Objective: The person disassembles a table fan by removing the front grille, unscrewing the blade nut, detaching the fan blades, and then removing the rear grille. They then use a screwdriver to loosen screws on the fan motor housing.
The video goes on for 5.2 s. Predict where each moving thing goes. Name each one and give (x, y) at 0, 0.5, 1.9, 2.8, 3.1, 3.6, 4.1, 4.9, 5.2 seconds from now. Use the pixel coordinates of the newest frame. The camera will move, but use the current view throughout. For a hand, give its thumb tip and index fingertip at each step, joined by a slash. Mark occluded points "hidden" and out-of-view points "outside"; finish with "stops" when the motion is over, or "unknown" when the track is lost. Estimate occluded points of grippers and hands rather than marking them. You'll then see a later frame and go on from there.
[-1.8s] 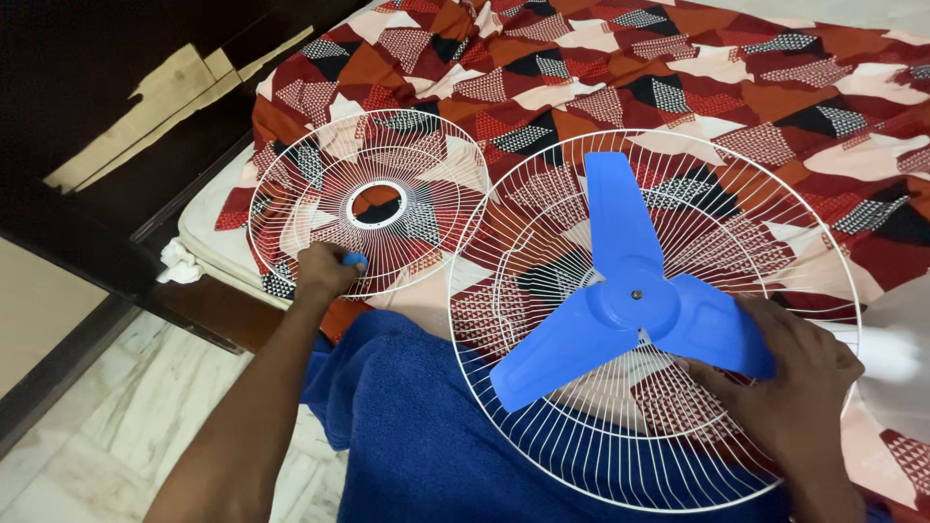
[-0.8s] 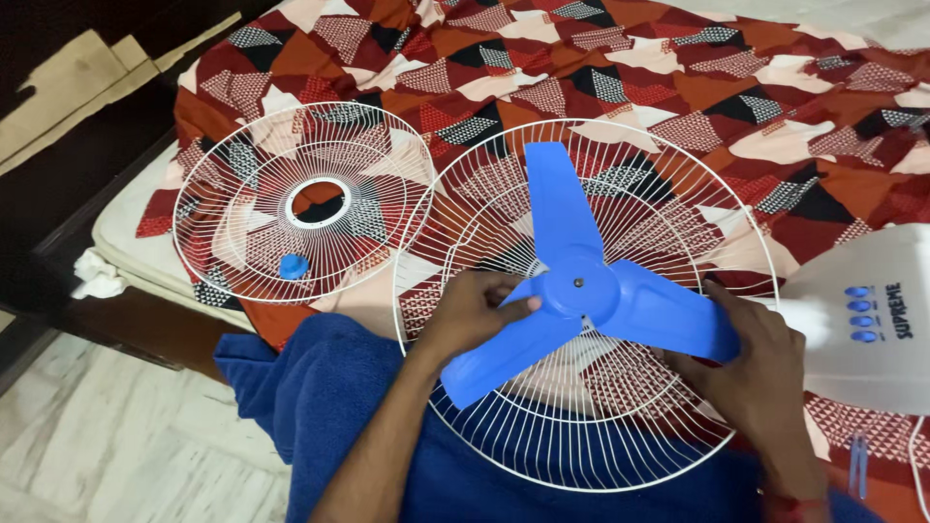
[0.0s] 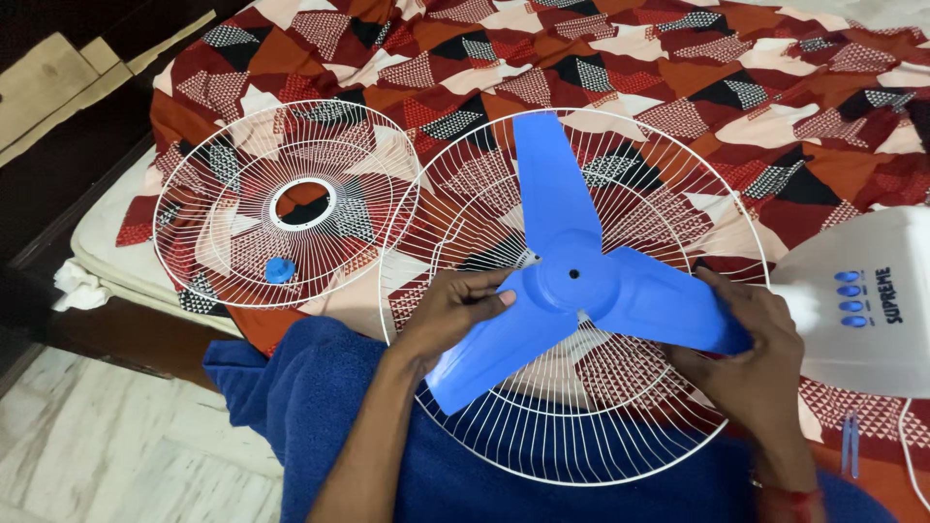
blue three-blade fan propeller: (573, 275) (574, 256) (271, 173) (293, 192) (301, 198) stops
left hand: (516, 298)/(526, 271) (501, 288)/(517, 260) (254, 263)/(250, 223) (321, 241)/(282, 220) (343, 274)/(325, 250) (354, 230)/(325, 211) (517, 239)/(499, 203) (558, 304)/(562, 239) (553, 300)/(564, 233)
right hand: (672, 345)/(703, 274) (720, 322)/(778, 261) (703, 297)/(702, 277) (687, 300)/(690, 277) (684, 302)/(688, 279) (682, 301)/(688, 278) (641, 308)/(657, 281) (582, 301)/(592, 260) (574, 307)/(577, 269)

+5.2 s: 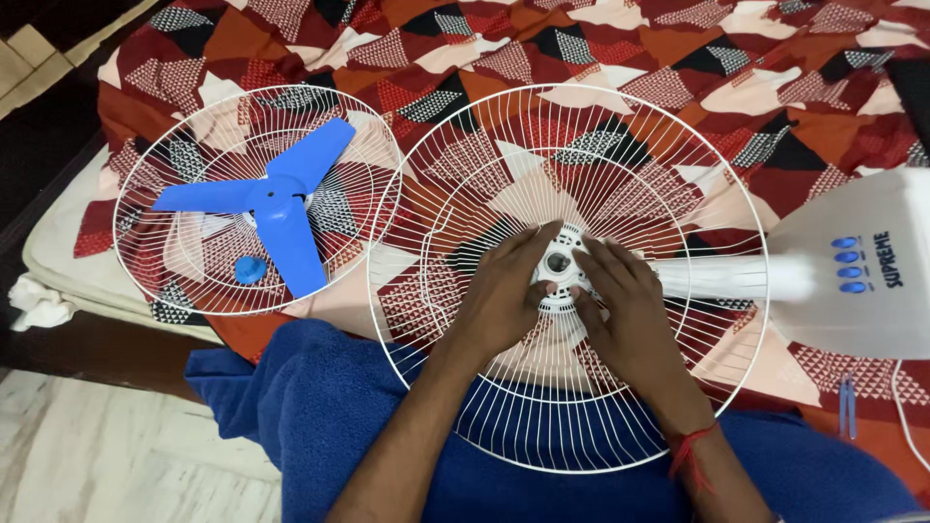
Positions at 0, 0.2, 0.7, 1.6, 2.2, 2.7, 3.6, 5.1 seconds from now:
left hand: (551, 287)/(560, 218) (547, 291)/(560, 225) (542, 286)/(546, 262) (559, 294)/(553, 256) (553, 303)/(537, 223) (548, 296)/(532, 250) (548, 294)/(527, 256) (544, 310)/(547, 229)
right hand: (573, 294)/(574, 254) (582, 294)/(579, 260) (580, 279)/(584, 256) (603, 285)/(587, 254) (576, 300)/(609, 248) (563, 317)/(627, 243) (561, 318)/(601, 237) (571, 312)/(606, 252)

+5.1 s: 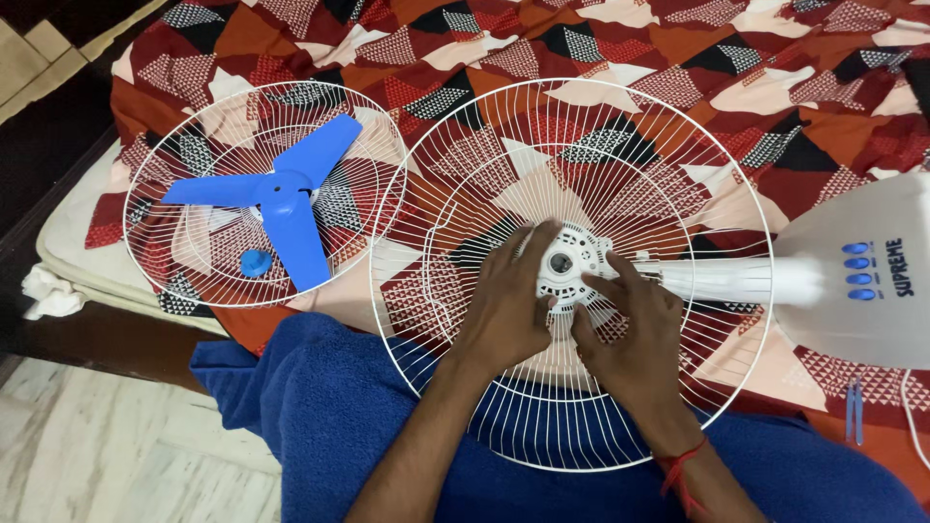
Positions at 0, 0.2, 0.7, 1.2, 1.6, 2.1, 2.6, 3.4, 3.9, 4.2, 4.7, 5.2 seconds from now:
left hand: (547, 309)/(553, 228) (549, 308)/(557, 236) (547, 307)/(551, 233) (550, 302)/(538, 261) (546, 306)/(553, 231) (549, 305)/(538, 243) (545, 312)/(560, 230) (548, 307)/(543, 242) (549, 306)/(540, 237) (544, 309)/(546, 247) (547, 306)/(544, 238) (549, 306)/(547, 234)
right hand: (575, 312)/(612, 253) (575, 315)/(614, 252) (573, 315)/(611, 249) (547, 331)/(589, 256) (566, 316)/(603, 260) (560, 322)/(592, 252) (579, 314)/(600, 266) (576, 316)/(590, 266) (573, 316)/(587, 266) (577, 314)/(592, 265) (572, 319)/(587, 256) (574, 315)/(586, 273)

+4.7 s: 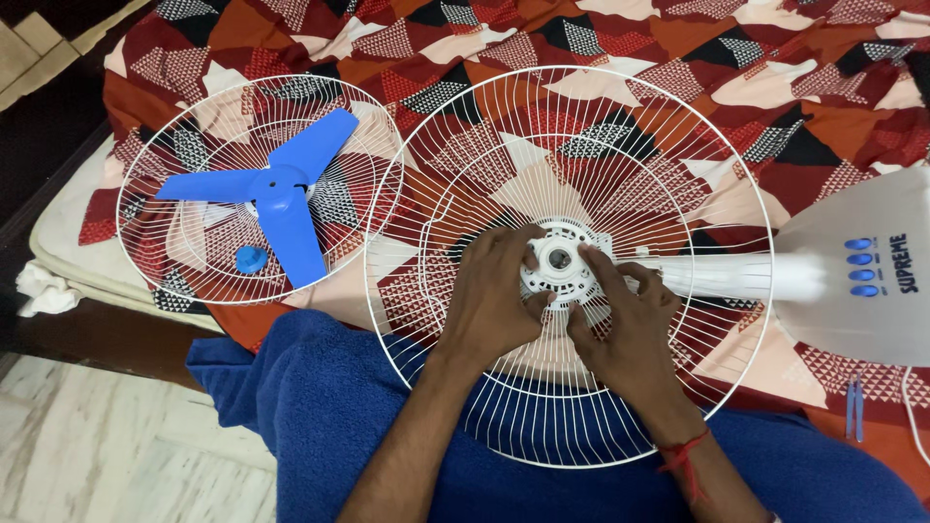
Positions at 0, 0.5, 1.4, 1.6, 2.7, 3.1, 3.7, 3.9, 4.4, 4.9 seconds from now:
left hand: (544, 302)/(540, 234) (545, 302)/(543, 229) (543, 301)/(543, 231) (544, 300)/(531, 238) (545, 300)/(536, 232) (545, 301)/(531, 246) (545, 300)/(557, 225) (545, 299)/(541, 228) (544, 302)/(541, 221) (544, 299)/(540, 231)
right hand: (568, 315)/(584, 251) (571, 311)/(582, 268) (574, 309)/(581, 272) (573, 310)/(585, 262) (572, 309)/(584, 263) (570, 308)/(581, 256) (571, 312)/(574, 276) (570, 313)/(581, 262) (569, 312)/(570, 283) (570, 306)/(582, 262)

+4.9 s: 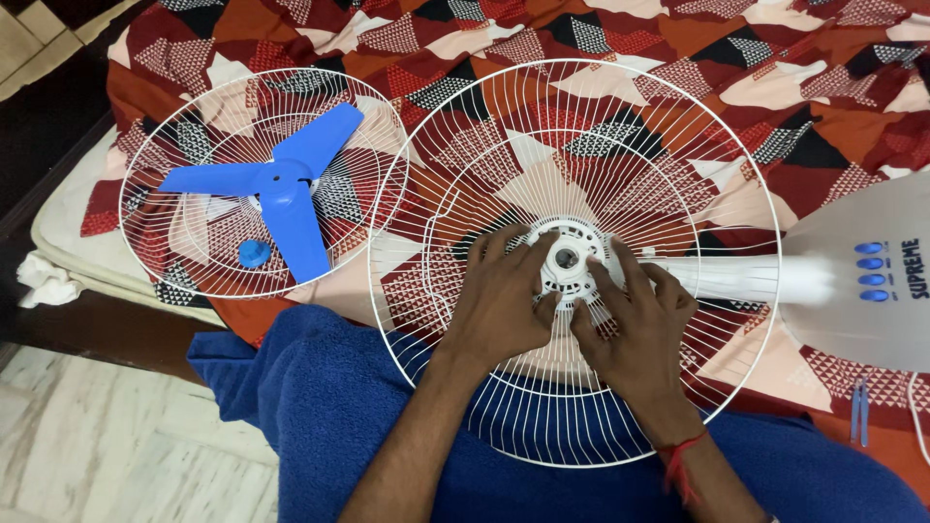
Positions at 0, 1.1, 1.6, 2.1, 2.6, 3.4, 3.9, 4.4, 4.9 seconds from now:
left hand: (551, 301)/(549, 232) (550, 301)/(539, 299) (551, 301)/(548, 269) (550, 302)/(547, 217) (549, 298)/(544, 253) (552, 299)/(549, 229) (553, 300)/(555, 230) (562, 305)/(552, 228) (562, 299)/(557, 215)
right hand: (577, 308)/(591, 264) (585, 307)/(582, 280) (583, 308)/(596, 253) (579, 311)/(578, 275) (578, 308)/(594, 256) (577, 309)/(607, 253) (574, 315)/(605, 254) (578, 309)/(617, 250) (570, 318)/(607, 240)

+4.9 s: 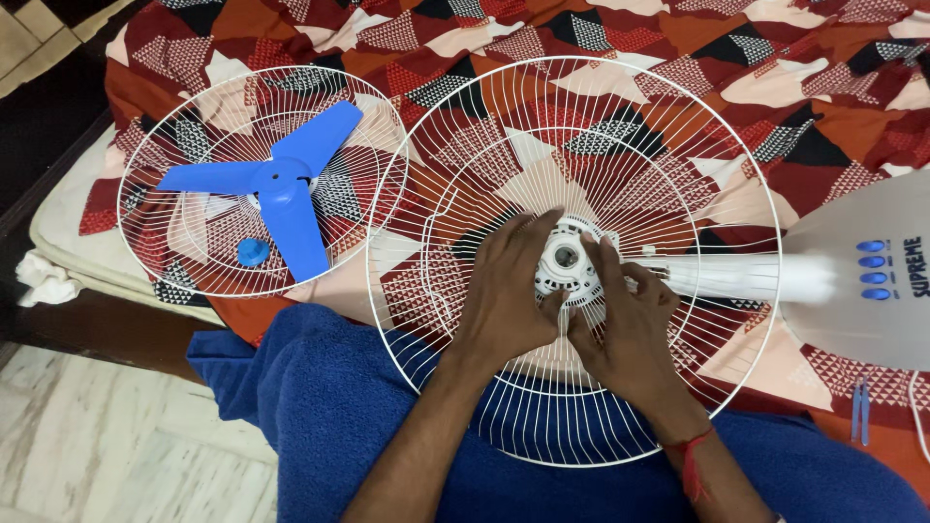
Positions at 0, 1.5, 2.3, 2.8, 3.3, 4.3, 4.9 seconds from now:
white plastic grille lock ring: (565, 257) (565, 265) (517, 231) (289, 211) (252, 225) (358, 218) (355, 223)
left hand: (562, 297)/(557, 213) (579, 300)/(562, 211) (548, 265)/(504, 195) (316, 218)/(247, 184) (280, 228)/(223, 211) (376, 223)/(331, 174) (490, 206)/(461, 182)
right hand: (570, 316)/(608, 238) (579, 310)/(628, 237) (581, 310)/(635, 242) (587, 311)/(637, 241) (586, 311)/(633, 238) stops

